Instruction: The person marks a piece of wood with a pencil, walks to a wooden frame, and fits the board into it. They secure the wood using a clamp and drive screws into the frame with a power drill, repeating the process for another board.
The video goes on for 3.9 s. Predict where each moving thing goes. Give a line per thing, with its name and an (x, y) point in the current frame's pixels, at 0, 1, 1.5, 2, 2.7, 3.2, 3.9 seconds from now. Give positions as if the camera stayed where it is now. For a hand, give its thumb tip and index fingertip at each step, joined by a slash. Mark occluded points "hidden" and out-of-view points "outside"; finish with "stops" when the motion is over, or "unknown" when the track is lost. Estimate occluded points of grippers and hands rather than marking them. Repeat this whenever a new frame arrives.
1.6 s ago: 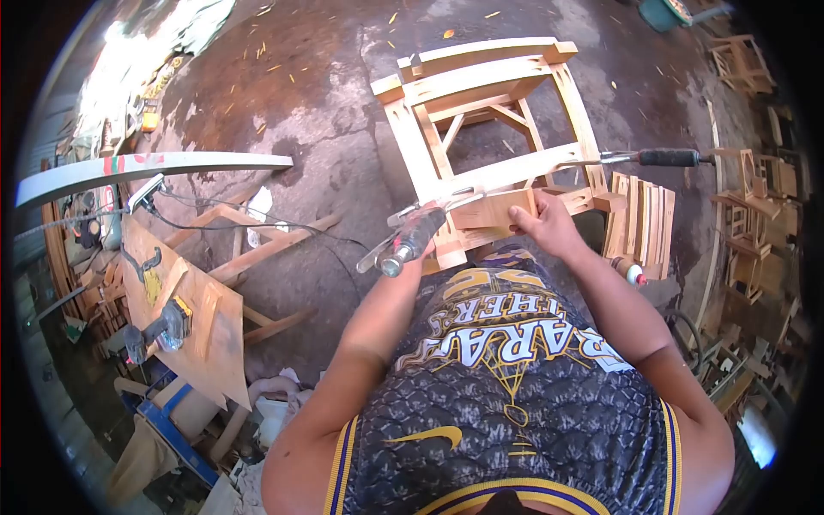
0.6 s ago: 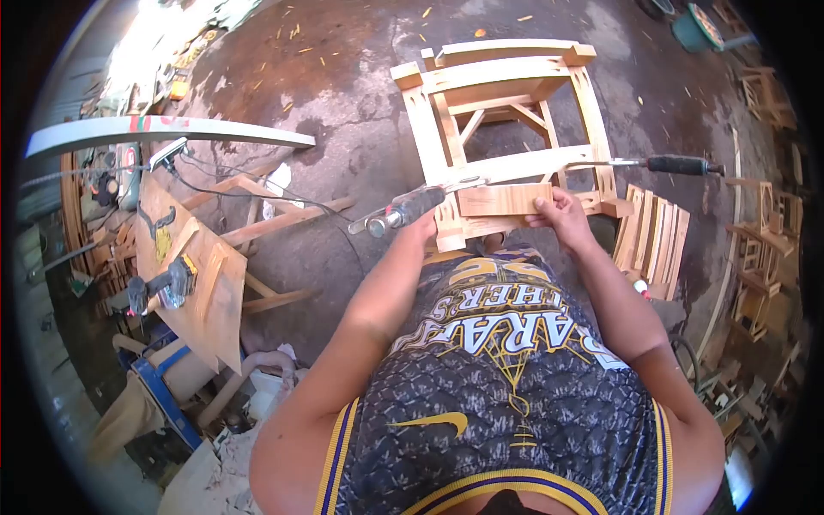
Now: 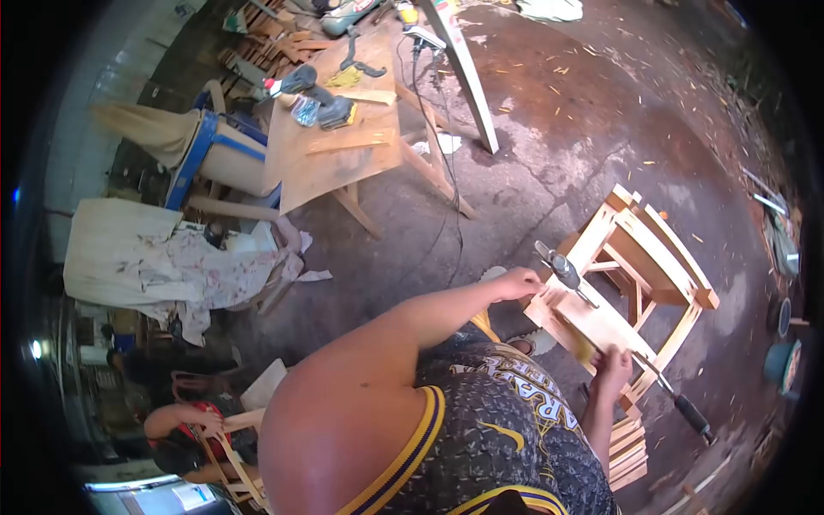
short wooden block: (590, 327) (355, 132) stops
blue and yellow cordless drill: (315, 95) (315, 95) (315, 90) (323, 79) (578, 410) (648, 426) (637, 378)
small screw: hidden hidden hidden (268, 63) (540, 196) (632, 237) (587, 288)
left hand: (542, 291)/(536, 290) (305, 117)/(304, 112) (291, 103)/(292, 101) (265, 67)/(266, 66) (524, 183)/(530, 176) (637, 233)/(637, 235) (587, 289)/(588, 289)
right hand: (613, 347)/(610, 346) (348, 115)/(366, 108) (297, 97)/(302, 88) (292, 86)/(303, 69) (553, 407)/(583, 397) (663, 412)/(663, 404) (658, 344)/(645, 359)

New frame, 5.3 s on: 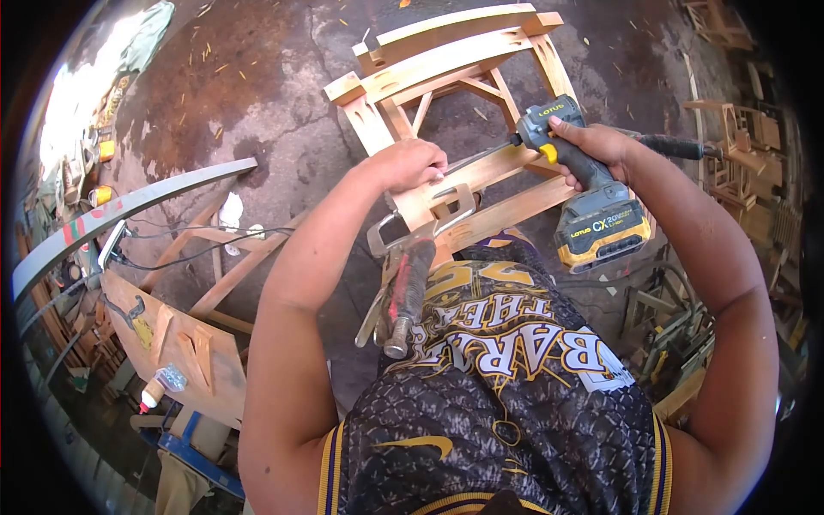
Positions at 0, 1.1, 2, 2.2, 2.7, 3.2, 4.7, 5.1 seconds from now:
left hand: (437, 176)/(435, 171) (419, 192)/(434, 175) (350, 191)/(348, 188) (395, 230)/(396, 233) (422, 249)/(418, 252) (409, 249)/(406, 247) (415, 188)/(421, 176) (419, 195)/(426, 183)
right hand: (550, 118)/(551, 156) (527, 162)/(568, 169) (534, 171)/(567, 184) (535, 171)/(565, 183) (535, 169)/(553, 171) (535, 171)/(552, 171) (539, 168)/(555, 180) (535, 170)/(560, 182)

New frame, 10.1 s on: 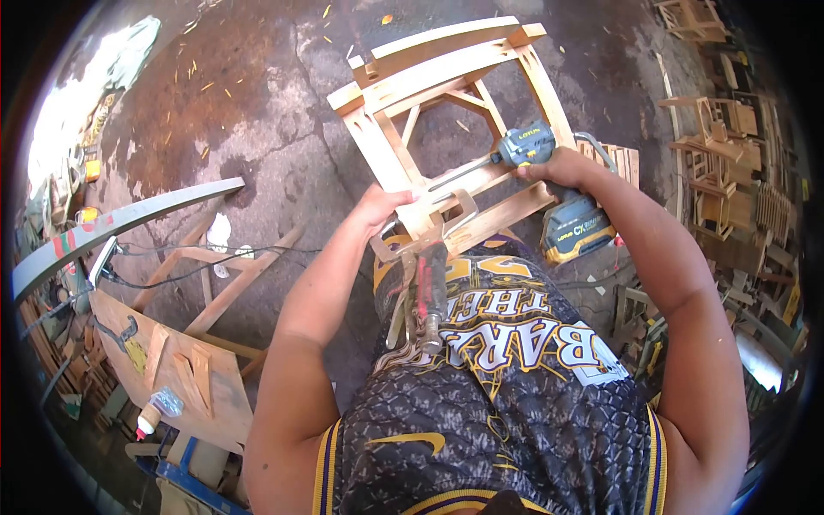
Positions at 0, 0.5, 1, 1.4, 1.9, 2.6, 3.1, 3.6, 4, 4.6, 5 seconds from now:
blue and yellow cordless drill: (554, 188) (563, 189) (562, 187) (558, 188) (550, 194) (552, 193) (569, 194) (625, 258) (626, 246) (568, 301) (307, 399)
locking C-clamp with red handle: (427, 272) (427, 272) (427, 272) (427, 272) (427, 272) (427, 272) (427, 272) (430, 312) (388, 261) (196, 481) (116, 419)
left hand: (417, 198)/(420, 184) (419, 196)/(420, 182) (416, 196)/(416, 187) (412, 194)/(414, 189) (413, 193)/(416, 189) (414, 197)/(416, 183) (382, 204)/(374, 191) (420, 335)/(401, 312) (272, 309)/(314, 307) (171, 503)/(180, 486) (115, 455)/(121, 442)
right hand: (520, 173)/(546, 186) (528, 160)/(556, 178) (533, 160)/(548, 175) (529, 164)/(544, 176) (520, 182)/(547, 189) (525, 182)/(554, 190) (543, 171)/(561, 177) (631, 236)/(614, 240) (638, 230)/(626, 230) (581, 301)/(563, 282) (284, 411)/(299, 378)

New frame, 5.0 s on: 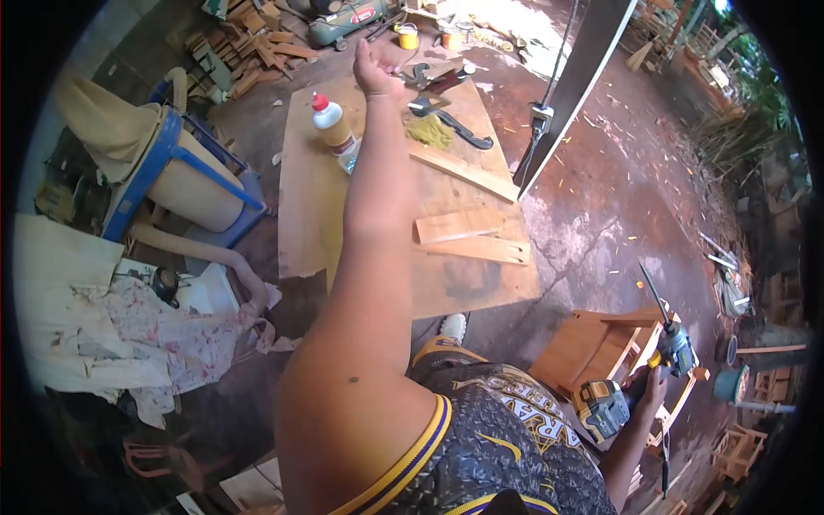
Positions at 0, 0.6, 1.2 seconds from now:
blue and yellow cordless drill: (644, 376) (633, 335) (609, 315)
locking C-clamp with red handle: (431, 84) (422, 127) (422, 127)
left hand: (355, 39)/(372, 65) (389, 130)/(393, 135) (362, 167)/(360, 167)
right hand: (660, 366)/(650, 366) (645, 319)/(638, 322) (619, 302)/(613, 302)

